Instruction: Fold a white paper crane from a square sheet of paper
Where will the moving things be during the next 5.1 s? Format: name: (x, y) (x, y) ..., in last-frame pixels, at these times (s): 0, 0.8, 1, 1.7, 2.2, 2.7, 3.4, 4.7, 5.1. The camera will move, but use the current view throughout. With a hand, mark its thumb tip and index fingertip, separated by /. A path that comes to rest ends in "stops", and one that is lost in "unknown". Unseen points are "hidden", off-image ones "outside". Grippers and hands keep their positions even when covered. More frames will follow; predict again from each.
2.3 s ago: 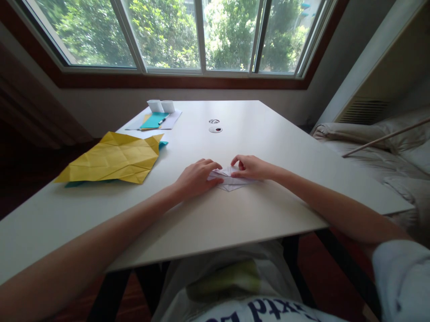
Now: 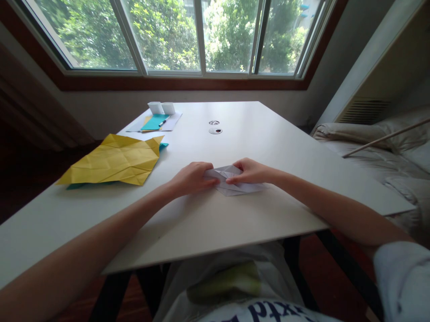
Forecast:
white origami paper: (227, 180) (224, 171) (224, 178) (226, 180) (225, 179) (225, 175) (225, 175) (225, 169) (225, 175)
left hand: (217, 181)/(210, 179) (215, 175)/(219, 170) (213, 183)/(219, 180) (215, 186)/(223, 184) (219, 187)/(220, 183) (219, 187)/(219, 183) (214, 178)/(222, 181) (209, 178)/(218, 178) (217, 181)/(220, 183)
right hand: (227, 183)/(233, 182) (232, 167)/(233, 169) (229, 185)/(229, 178) (235, 188)/(231, 182) (234, 185)/(233, 182) (236, 178)/(235, 180) (236, 174)/(230, 177) (241, 175)/(236, 176) (233, 172)/(231, 174)

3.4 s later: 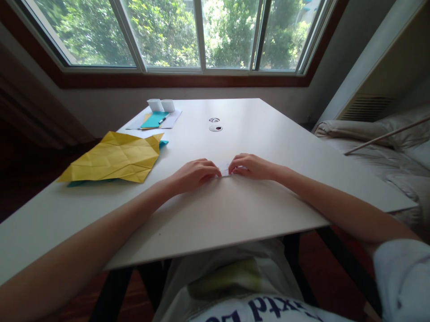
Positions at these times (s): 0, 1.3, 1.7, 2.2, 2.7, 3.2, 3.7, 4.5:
left hand: (214, 175)/(221, 178) (209, 175)/(218, 175) (216, 178)/(220, 180) (215, 166)/(216, 165) (217, 167)/(218, 166) (214, 169)/(218, 171) (223, 174)/(222, 174) (223, 175)/(211, 177)
right hand: (236, 171)/(230, 174) (241, 172)/(235, 173) (232, 169)/(231, 171) (227, 170)/(228, 165) (228, 171)/(227, 162) (229, 172)/(229, 172) (230, 172)/(225, 172) (231, 175)/(236, 171)

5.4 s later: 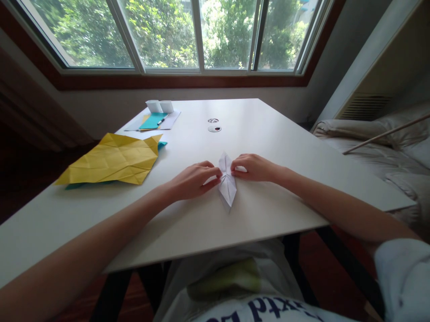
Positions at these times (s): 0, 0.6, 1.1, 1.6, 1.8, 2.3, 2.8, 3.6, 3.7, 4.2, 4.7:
white origami paper: (226, 179) (223, 177) (222, 171) stops
left hand: (219, 181)/(223, 179) (216, 179)/(221, 179) (213, 180)/(216, 174) (210, 179)/(216, 173) (210, 179)/(217, 172) (210, 179)/(215, 175) (210, 179)/(214, 179) (209, 168)/(213, 170) (209, 166)/(212, 169) (210, 164)/(214, 164) (216, 173)/(216, 174)
right hand: (234, 173)/(233, 175) (233, 176)/(230, 175) (233, 177)/(228, 178) (239, 178)/(229, 168) (239, 178)/(230, 169) (238, 174)/(227, 173) (236, 177)/(228, 175) (236, 165)/(228, 168) (236, 164)/(228, 167) (231, 165)/(230, 169) (231, 170)/(229, 171)

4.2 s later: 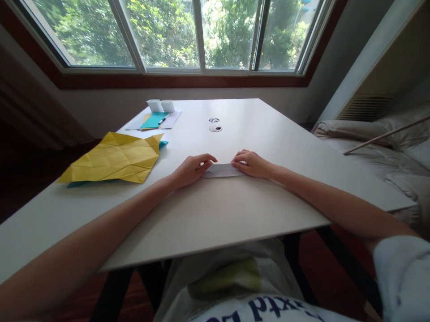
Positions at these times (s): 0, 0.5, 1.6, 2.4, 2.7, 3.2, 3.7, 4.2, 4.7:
left hand: (212, 163)/(216, 164) (217, 172)/(218, 173) (212, 170)/(221, 171) (211, 181)/(211, 172) (209, 169)/(210, 170) (212, 170)/(212, 164) (212, 171)/(219, 171) (214, 173)/(217, 171) (213, 174)/(216, 174)

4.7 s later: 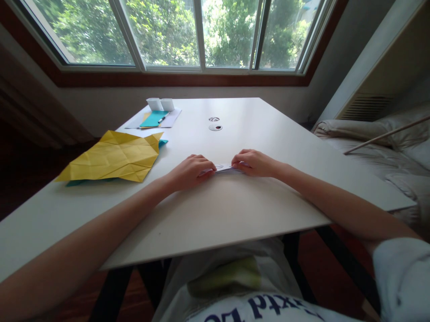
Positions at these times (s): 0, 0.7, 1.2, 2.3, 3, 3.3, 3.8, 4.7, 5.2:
left hand: (213, 173)/(216, 172) (215, 173)/(215, 170) (214, 174)/(213, 162) (213, 171)/(221, 170) (221, 167)/(220, 166) (221, 167)/(222, 168) (221, 169)/(222, 169) (224, 184)/(223, 168) (224, 187)/(222, 162)
right hand: (235, 166)/(232, 168) (236, 164)/(233, 167) (235, 160)/(233, 164) (232, 164)/(235, 168) (231, 175)/(225, 173) (229, 168)/(226, 167) (226, 170)/(225, 167) (227, 183)/(223, 169) (230, 192)/(223, 166)

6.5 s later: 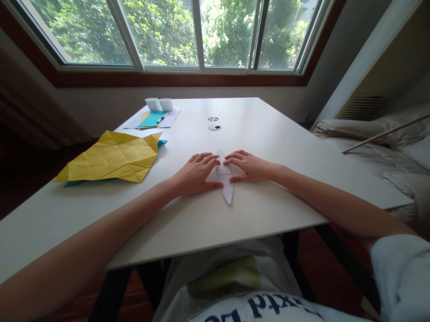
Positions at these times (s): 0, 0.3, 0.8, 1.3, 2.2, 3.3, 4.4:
left hand: (223, 185)/(222, 167) (218, 185)/(222, 179) (218, 192)/(223, 178) (216, 169)/(218, 169) (218, 168)/(221, 167) (218, 169)/(220, 168) (223, 167)/(227, 159)
right hand: (230, 182)/(224, 166) (231, 180)/(224, 174) (233, 185)/(224, 175) (230, 167)/(226, 168) (228, 165)/(225, 162) (229, 169)/(224, 165) (225, 166)/(226, 162)

